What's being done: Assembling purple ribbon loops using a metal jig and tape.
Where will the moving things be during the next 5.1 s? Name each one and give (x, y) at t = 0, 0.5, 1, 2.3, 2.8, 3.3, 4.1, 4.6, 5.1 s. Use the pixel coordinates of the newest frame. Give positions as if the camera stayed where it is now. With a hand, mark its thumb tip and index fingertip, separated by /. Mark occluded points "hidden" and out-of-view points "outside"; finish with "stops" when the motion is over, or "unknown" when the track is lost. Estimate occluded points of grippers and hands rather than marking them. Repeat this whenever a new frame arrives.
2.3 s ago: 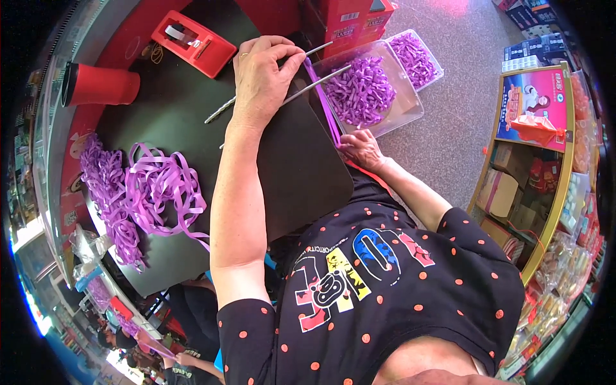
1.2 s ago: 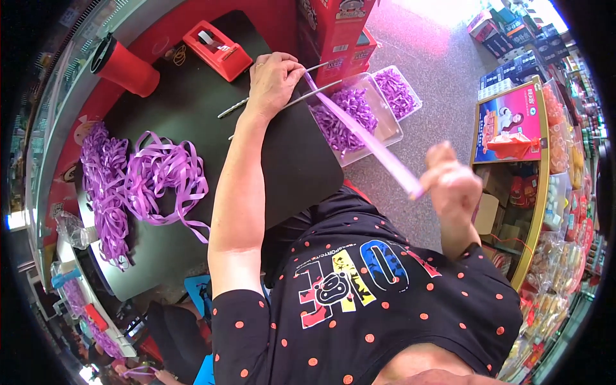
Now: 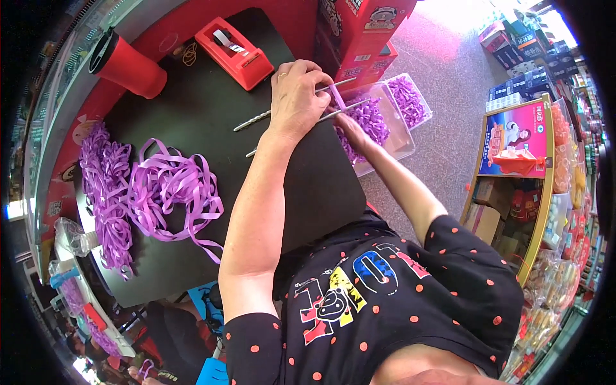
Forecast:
purple ribbon loop: (338, 98) (354, 130) (340, 95) (342, 100) (338, 97) (341, 96) (343, 93) (340, 91) hidden
left hand: (323, 94)/(328, 83) (323, 91)/(329, 81) (323, 91)/(329, 79) (337, 116)/(348, 109) (334, 100)/(363, 97) (333, 106)/(350, 102) (339, 103)/(354, 100) (339, 102)/(355, 97) (340, 99)/(367, 91)
right hand: (336, 113)/(327, 107) (397, 184)/(387, 162) (452, 110)/(413, 79) (366, 111)/(357, 102) (373, 101)/(360, 96) (284, 26)/(277, 26) (243, 35)/(253, 37) (262, 45)/(267, 49) (264, 53)/(270, 56)

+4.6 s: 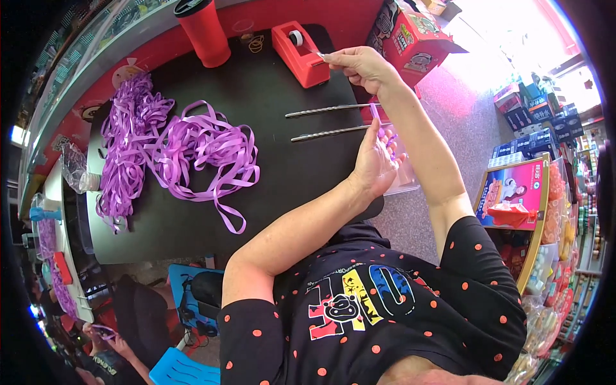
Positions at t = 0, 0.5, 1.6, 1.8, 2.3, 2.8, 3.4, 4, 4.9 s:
piece of clear tape: (321, 56) (323, 63) (393, 137) (393, 139) (397, 143) (371, 115) (375, 119) hidden hidden
left hand: (375, 119)/(383, 121) (381, 114)/(399, 114) (392, 135)/(386, 126) (392, 137)/(386, 125) (394, 139)/(386, 124) (400, 140)/(383, 123) (400, 140)/(384, 125) (400, 147)/(384, 126) (399, 153)/(385, 125)
right hand: (326, 57)/(327, 62) (323, 64)/(326, 69) (398, 141)/(396, 140) (397, 145)/(395, 142) (405, 146)/(399, 142) (381, 114)/(380, 115) (376, 114)/(380, 114) (379, 115)/(368, 115) (378, 114)/(375, 118)

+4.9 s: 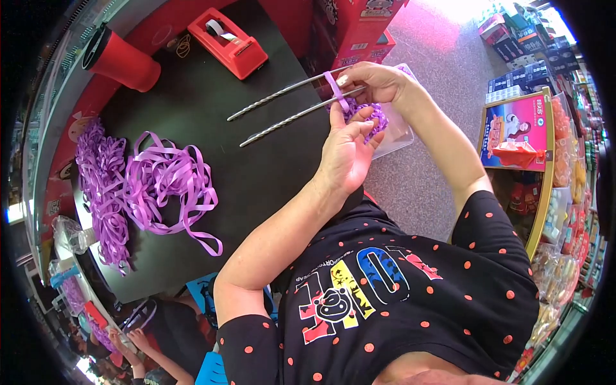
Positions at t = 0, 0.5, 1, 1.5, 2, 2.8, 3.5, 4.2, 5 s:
purple ribbon loop: (201, 238) (201, 238) (201, 238) (201, 238) (201, 238) (201, 238) (201, 238) (198, 215) (392, 179)
left hand: (371, 124)/(350, 92) (372, 130)/(343, 90) (365, 129)/(349, 90) (363, 127)/(350, 94) (363, 125)/(352, 93) (358, 121)/(352, 92) (251, 188)/(248, 167) (221, 205)/(212, 201) (383, 202)/(386, 186)
right hand: (340, 79)/(337, 85) (348, 75)/(341, 82) (342, 81)/(338, 85) (326, 90)/(319, 95) (352, 80)/(349, 78) (366, 82)/(348, 80) (332, 69)/(332, 71) (382, 69)/(381, 69) (410, 174)/(398, 147)

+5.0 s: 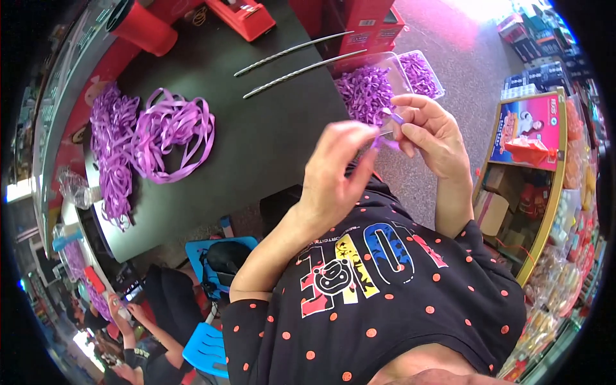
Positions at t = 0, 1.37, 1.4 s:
purple ribbon loop: (387, 130) (330, 45) (328, 45)
left hand: (377, 151)/(380, 132) (309, 23)/(313, 20) (308, 23)/(313, 20)
right hand: (406, 127)/(394, 100) (339, 47)/(333, 49) (336, 49)/(331, 50)

